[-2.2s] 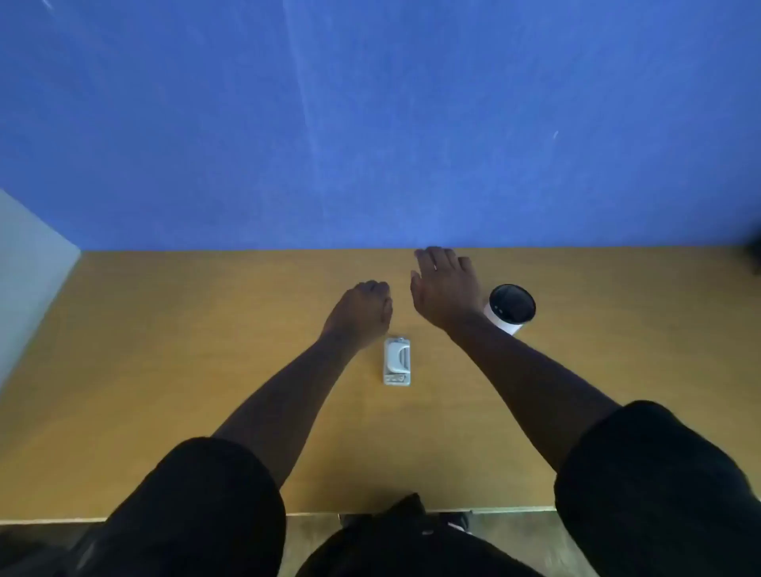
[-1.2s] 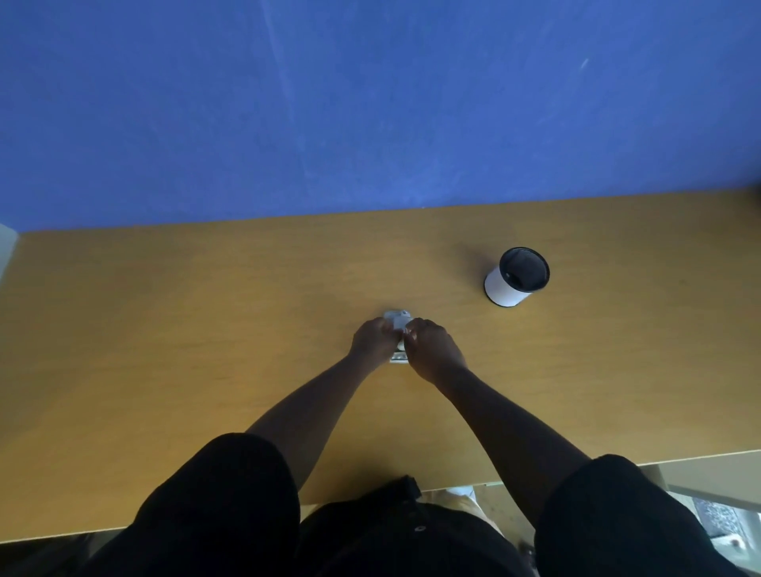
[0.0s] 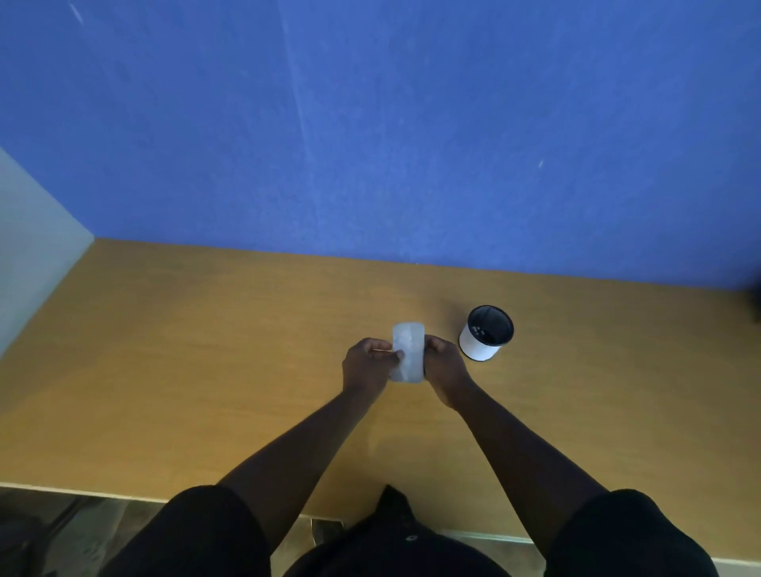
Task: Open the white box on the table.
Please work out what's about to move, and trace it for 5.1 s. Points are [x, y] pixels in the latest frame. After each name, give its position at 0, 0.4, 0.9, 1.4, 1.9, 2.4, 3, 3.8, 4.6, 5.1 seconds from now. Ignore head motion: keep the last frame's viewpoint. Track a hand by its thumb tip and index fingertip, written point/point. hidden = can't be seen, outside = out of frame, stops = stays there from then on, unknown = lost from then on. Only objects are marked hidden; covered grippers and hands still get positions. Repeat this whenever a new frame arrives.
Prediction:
white-grey box top (hole punch body): [401, 353] [416, 352] [408, 344] [406, 338] [401, 335] [401, 328] [399, 323] [397, 322] [416, 312] [420, 313]
translucent white plastic tray: [408, 352] [404, 352] [396, 346] [395, 343] [391, 340] [391, 333] [389, 330] [386, 329] [398, 328] [397, 327]
left hand: [401, 355]/[389, 352] [399, 366]/[399, 349] [385, 331]/[406, 336] [390, 321]/[404, 326] [384, 320]/[400, 325] [387, 332]/[401, 323] [390, 336]/[402, 320] [387, 327]/[398, 324] [388, 320]/[391, 321] [385, 321]/[392, 321]
right hand: [414, 356]/[404, 350] [416, 343]/[404, 338] [402, 337]/[410, 311] [401, 338]/[409, 304] [405, 342]/[404, 302] [398, 332]/[402, 297] [395, 323]/[402, 295] [397, 317]/[402, 295] [423, 310]/[415, 294] [427, 314]/[414, 301]

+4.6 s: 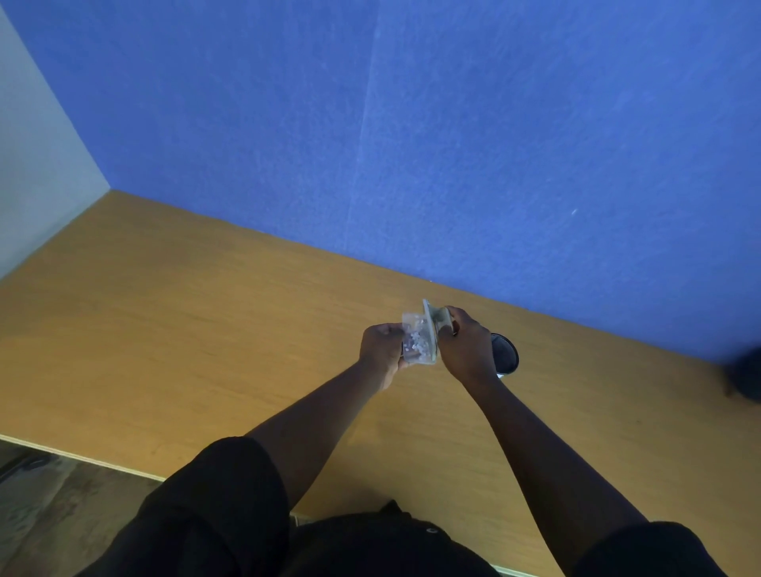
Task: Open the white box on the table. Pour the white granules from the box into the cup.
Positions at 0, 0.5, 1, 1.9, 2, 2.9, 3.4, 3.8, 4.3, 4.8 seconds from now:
white-grey box top (hole punch body): [436, 327] [439, 328] [424, 332] [403, 372] [401, 374] [415, 383] stops
translucent white plastic tray: [416, 339] [415, 338] [408, 340] [372, 340] [372, 339] [396, 341] [463, 335] [498, 330] [504, 336] [509, 336]
left hand: [406, 329]/[411, 331] [404, 330]/[411, 332] [401, 334]/[408, 334] [357, 337]/[364, 334] [360, 337]/[369, 335] [386, 336]/[395, 335] [454, 329]/[460, 332] [487, 328]/[484, 332] [489, 334]/[490, 342] [491, 333]/[485, 344]
right hand: [448, 327]/[440, 309] [450, 330]/[439, 316] [437, 331]/[434, 308] [407, 382]/[411, 368] [410, 385]/[415, 369] [426, 346]/[415, 349] [485, 339]/[474, 336] [521, 334]/[509, 327] [529, 344]/[516, 334] [532, 344]/[519, 335]

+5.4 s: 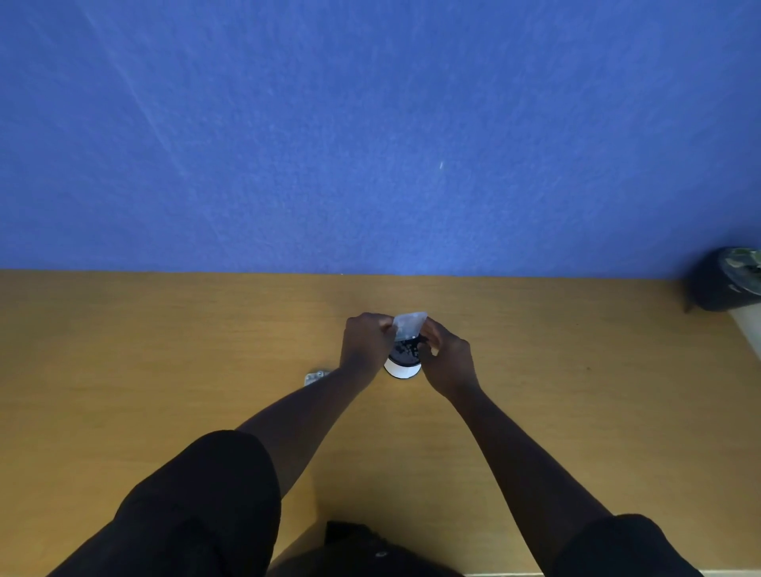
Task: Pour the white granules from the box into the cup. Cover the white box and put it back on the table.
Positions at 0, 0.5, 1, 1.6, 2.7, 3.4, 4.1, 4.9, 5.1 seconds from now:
white-grey box top (hole punch body): [316, 378] [316, 378] [316, 378] [316, 378] [334, 389] [319, 373] [308, 377] [298, 379] [295, 364]
translucent white plastic tray: [409, 326] [408, 328] [390, 327] [292, 349] [257, 372] [291, 378] [295, 383] [291, 383] hidden
left hand: [391, 326]/[386, 342] [391, 331]/[380, 347] [383, 330]/[382, 334] [288, 346]/[289, 350] [251, 369]/[254, 373] [288, 383]/[295, 373] [300, 387]/[309, 378] [285, 364]/[299, 363] [286, 356]/[296, 354]
right hand: [430, 342]/[417, 319] [432, 334]/[424, 321] [414, 334]/[408, 325] [337, 363]/[339, 361] [343, 382]/[347, 380] [320, 377]/[323, 357] [318, 368]/[319, 347] [297, 369]/[306, 350] [307, 359]/[326, 342]

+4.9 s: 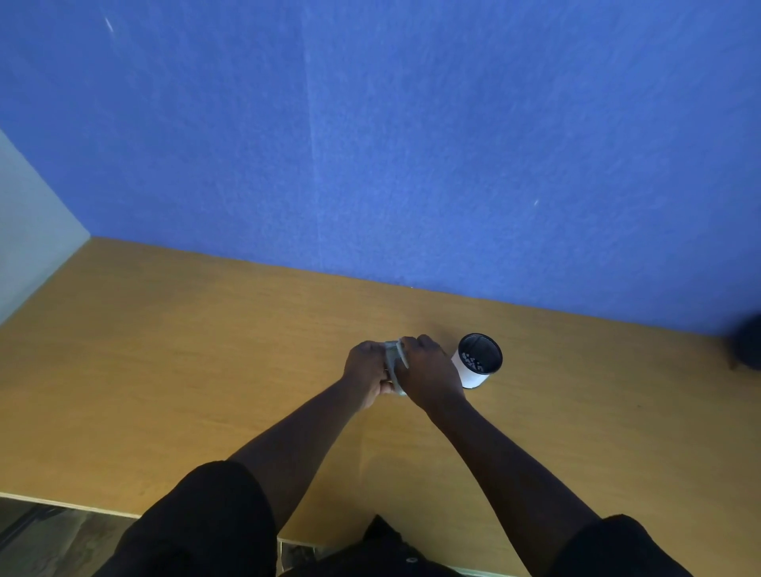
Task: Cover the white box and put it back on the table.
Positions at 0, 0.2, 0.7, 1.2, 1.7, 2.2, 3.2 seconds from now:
white-grey box top (hole punch body): [396, 365] [392, 353] [397, 348] [398, 361] [401, 354] [396, 365] [385, 381]
left hand: [383, 352]/[396, 352] [384, 345]/[393, 345] [378, 346]/[390, 343] [383, 346]/[390, 349] [395, 334]/[395, 343] [393, 358]/[391, 358] [384, 374]/[376, 377]
right hand: [400, 356]/[404, 341] [412, 347]/[423, 338] [412, 366]/[412, 365] [427, 357]/[420, 361] [425, 361]/[418, 364] [408, 368]/[403, 368] [393, 386]/[395, 399]

